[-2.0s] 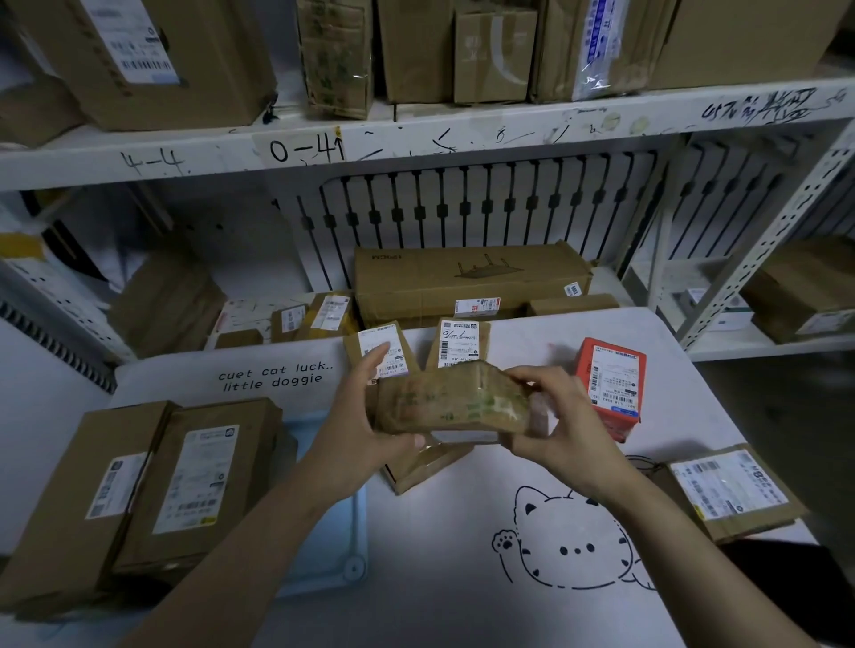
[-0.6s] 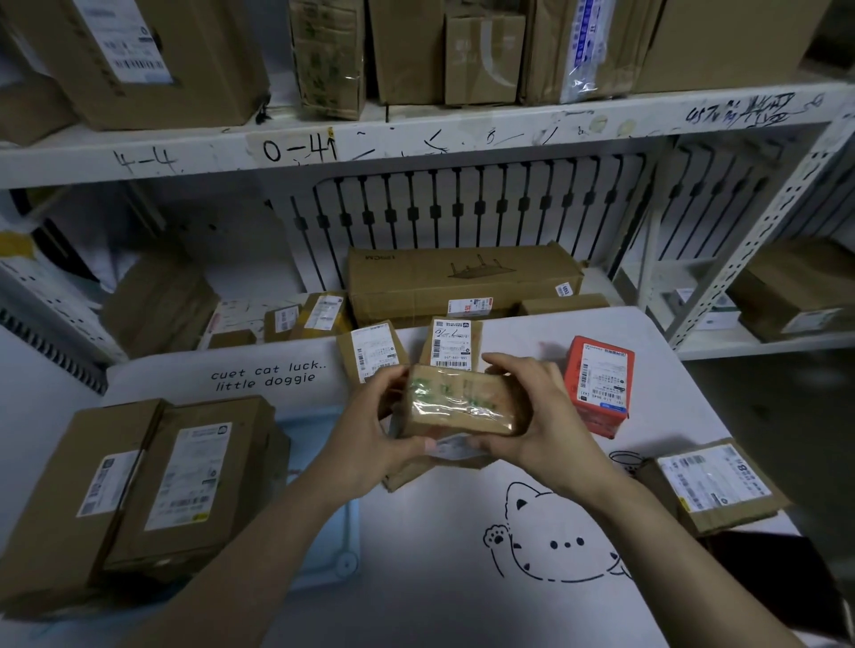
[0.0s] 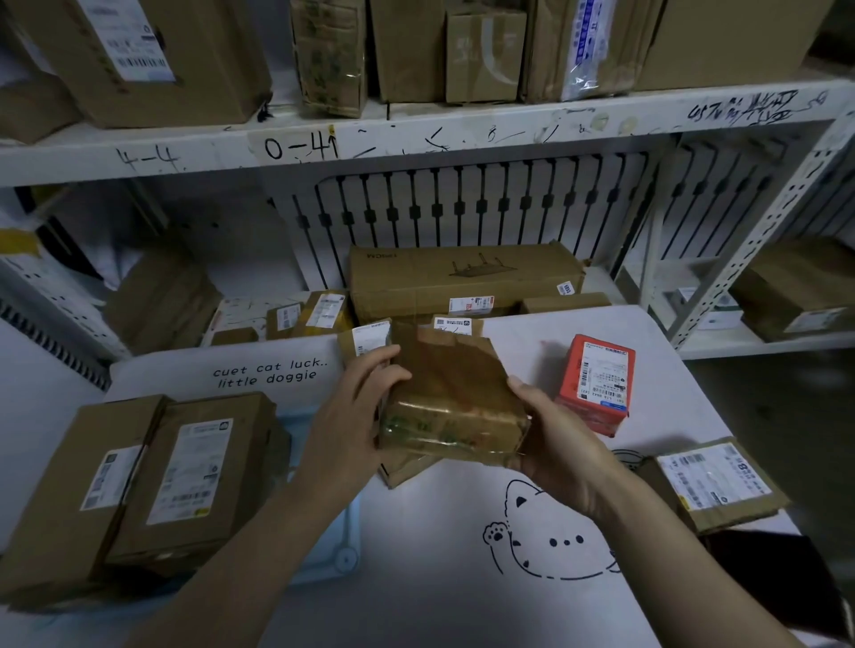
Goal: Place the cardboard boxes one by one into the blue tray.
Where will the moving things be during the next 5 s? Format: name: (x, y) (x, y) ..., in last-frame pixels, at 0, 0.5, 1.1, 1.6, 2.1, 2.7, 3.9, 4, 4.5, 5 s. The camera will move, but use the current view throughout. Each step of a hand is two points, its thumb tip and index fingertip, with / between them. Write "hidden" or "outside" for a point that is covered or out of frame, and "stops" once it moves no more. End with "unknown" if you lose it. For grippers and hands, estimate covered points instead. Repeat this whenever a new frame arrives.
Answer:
flat brown box wrapped in glossy tape: (452, 394) (459, 375) (440, 374) (437, 408) (445, 415) (228, 441) (54, 486) stops
left hand: (418, 427)/(410, 373) (403, 448)/(390, 357) (356, 360)/(399, 401) (392, 418)/(408, 399) (374, 401)/(407, 401) (138, 454)/(181, 438) outside outside (295, 421)/(298, 408) (374, 421)/(364, 412)
right hand: (506, 383)/(481, 401) (512, 412)/(489, 381) (491, 435)/(493, 365) (517, 403)/(517, 359) (505, 385)/(482, 385) (284, 392)/(259, 399) (115, 432)/(126, 441) (141, 426)/(149, 434) (385, 414)/(381, 425) (432, 387)/(425, 390)

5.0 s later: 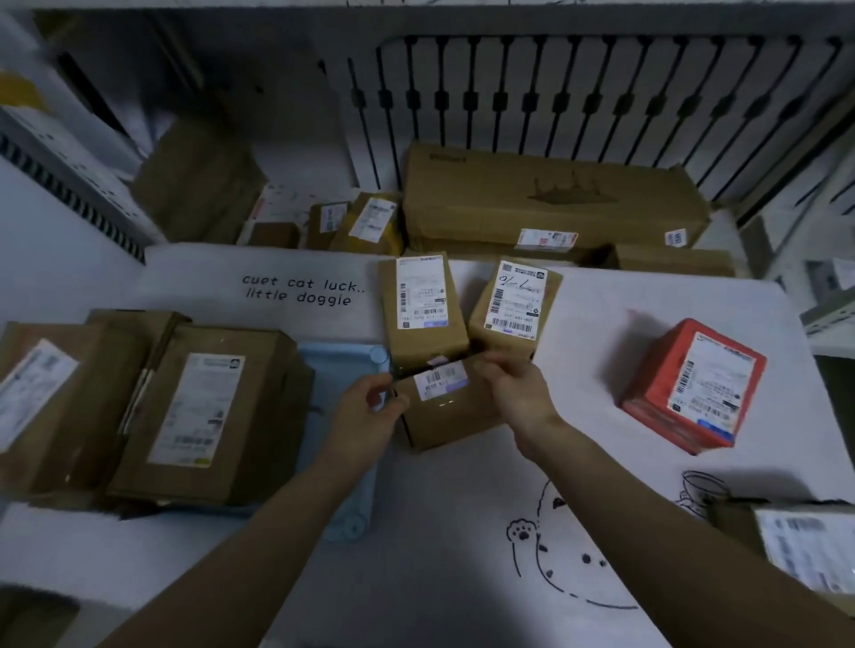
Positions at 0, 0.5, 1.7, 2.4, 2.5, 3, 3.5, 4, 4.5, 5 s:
brown SPENNY box with shipping label: (423, 307) (417, 298) (487, 397) (565, 455) (546, 453) (535, 429) (501, 416) (498, 426) (529, 412) (510, 429)
left hand: (404, 395)/(395, 378) (417, 324)/(407, 325) (441, 386)/(434, 349) (552, 463)/(485, 400) (540, 462)/(475, 399) (512, 535)/(472, 363) (460, 510)/(437, 350) (440, 512)/(427, 355) (452, 447)/(385, 304) (506, 479)/(522, 341)
right hand: (482, 364)/(473, 364) (434, 310)/(457, 295) (568, 356)/(546, 366) (634, 493)/(598, 457) (622, 515)/(583, 464) (564, 496)/(553, 452) (564, 508)/(557, 414) (569, 555)/(559, 414) (545, 484)/(641, 380) (531, 494)/(594, 360)

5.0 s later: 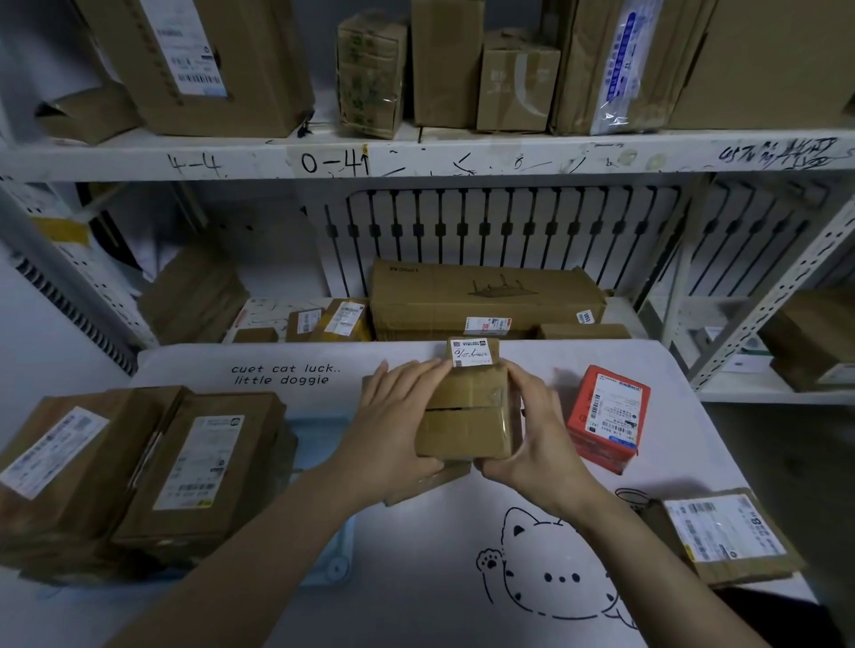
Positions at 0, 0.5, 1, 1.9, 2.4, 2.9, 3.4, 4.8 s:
brown SPENNY box with shipping label: (452, 414) (467, 418) (451, 416) (462, 416) (459, 412) (451, 414) (444, 391) (448, 410)
left hand: (454, 454)/(451, 352) (440, 479)/(420, 364) (422, 476)/(408, 375) (441, 469)/(424, 369) (426, 467)/(404, 373) (420, 488)/(395, 388) (423, 467)/(391, 381) (408, 446)/(394, 357)
right hand: (472, 463)/(497, 361) (479, 480)/(503, 383) (475, 478)/(491, 379) (480, 456)/(518, 355) (495, 444)/(507, 384) (496, 430)/(505, 353) (488, 429)/(484, 381) (510, 371)/(474, 391)

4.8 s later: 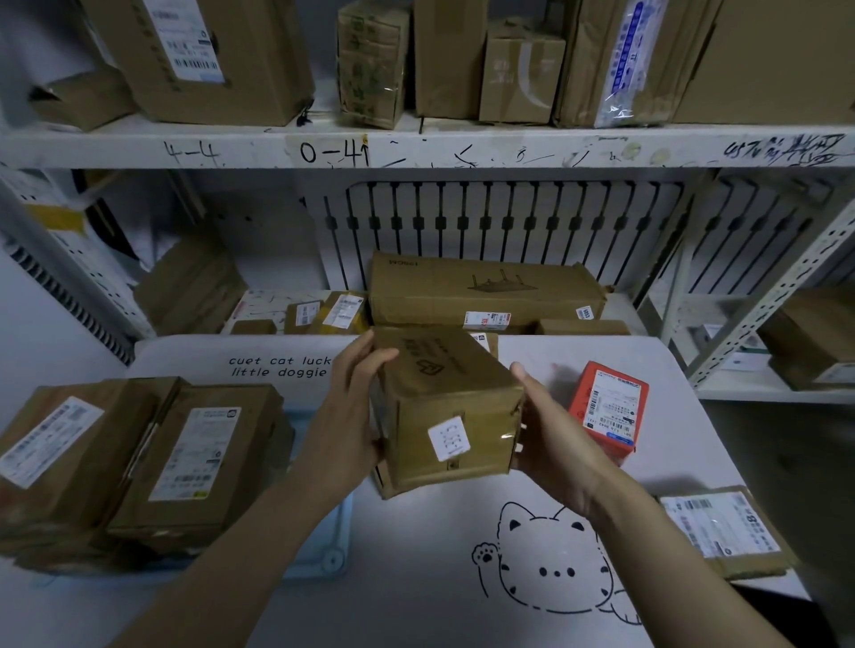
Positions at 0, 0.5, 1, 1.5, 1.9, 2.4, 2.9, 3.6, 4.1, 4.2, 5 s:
brown SPENNY box with shipping label: (446, 405) (455, 384) (448, 390) (457, 424) (435, 424) (377, 420) (284, 412) (219, 427) (209, 434) (199, 439) (199, 439)
left hand: (405, 440)/(392, 351) (397, 435)/(379, 350) (401, 438)/(389, 348) (424, 446)/(409, 366) (409, 431)/(394, 383) (316, 393)/(353, 403) (145, 461)/(205, 433) (103, 487)/(137, 468) (113, 500)/(141, 482) (147, 505)/(154, 508) (485, 452)/(490, 460)
right hand: (509, 366)/(473, 386) (494, 411)/(481, 367) (487, 413)/(482, 360) (519, 374)/(471, 388) (480, 379)/(457, 372) (378, 409)/(384, 387) (268, 384)/(254, 396) (181, 400)/(195, 403) (208, 398)/(209, 406) (237, 397)/(239, 407) (593, 447)/(608, 456)

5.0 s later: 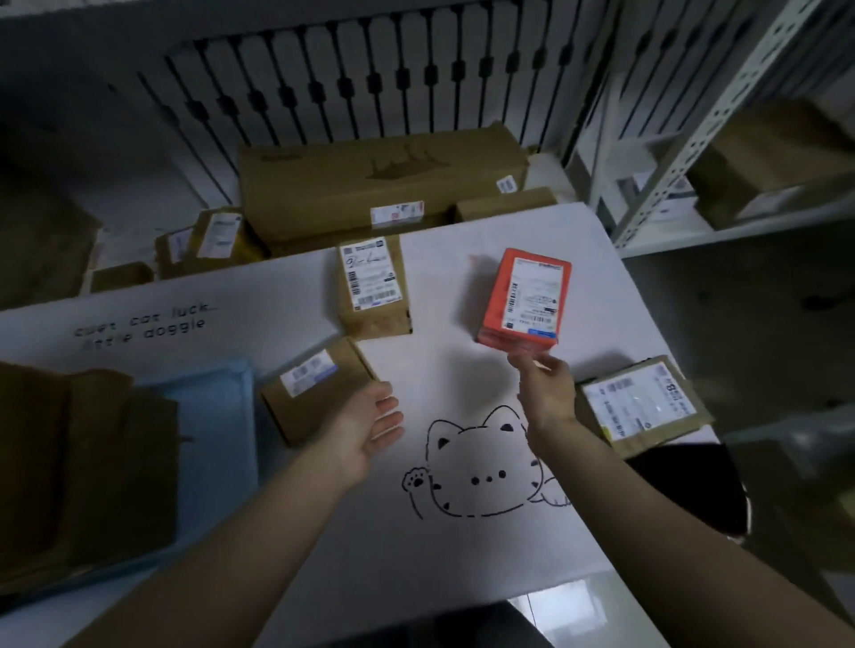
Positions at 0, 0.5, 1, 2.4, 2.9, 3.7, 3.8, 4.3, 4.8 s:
red cardboard box: (526, 301) (521, 308) (486, 345) (363, 329) (350, 330) (360, 365) (359, 368) (352, 374) (353, 361)
left hand: (390, 388)/(399, 394) (486, 312)/(482, 316) (443, 337)/(465, 358) (284, 449)/(229, 314) (284, 451)/(227, 311) (310, 487)/(263, 341) (292, 497)/(241, 341) (289, 476)/(237, 357) (317, 473)/(262, 345)
right hand: (511, 354)/(529, 356) (526, 307)/(534, 317) (495, 324)/(512, 344) (358, 421)/(347, 303) (369, 417)/(363, 294) (346, 455)/(343, 300) (348, 460)/(352, 294) (373, 449)/(367, 328) (331, 460)/(334, 292)

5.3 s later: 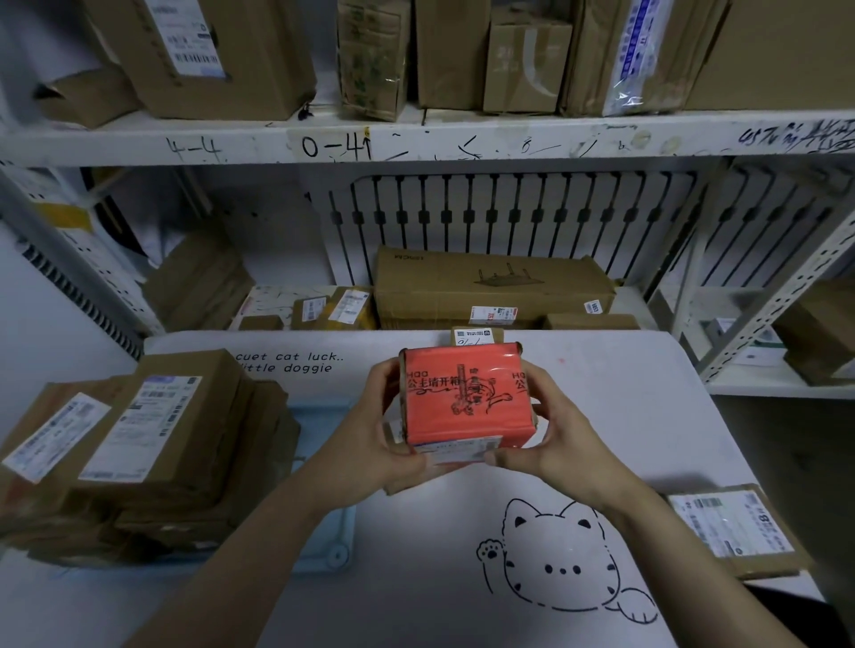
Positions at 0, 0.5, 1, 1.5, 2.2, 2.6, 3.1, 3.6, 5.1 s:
red cardboard box: (466, 399) (464, 409) (462, 399) (453, 400) (460, 402) (446, 397) (456, 371) (465, 377) (199, 380)
left hand: (445, 459)/(420, 365) (461, 467)/(437, 345) (425, 457)/(408, 362) (432, 458)/(391, 342) (440, 460)/(417, 359) (446, 445)/(414, 350) (413, 417)/(412, 362) (415, 426)/(409, 359) (72, 391)/(119, 394)
right hand: (486, 457)/(499, 362) (476, 463)/(476, 362) (488, 454)/(512, 346) (489, 450)/(512, 354) (477, 450)/(500, 339) (487, 392)/(503, 340) (505, 385)/(483, 369) (506, 420)/(493, 361) (227, 368)/(237, 368)

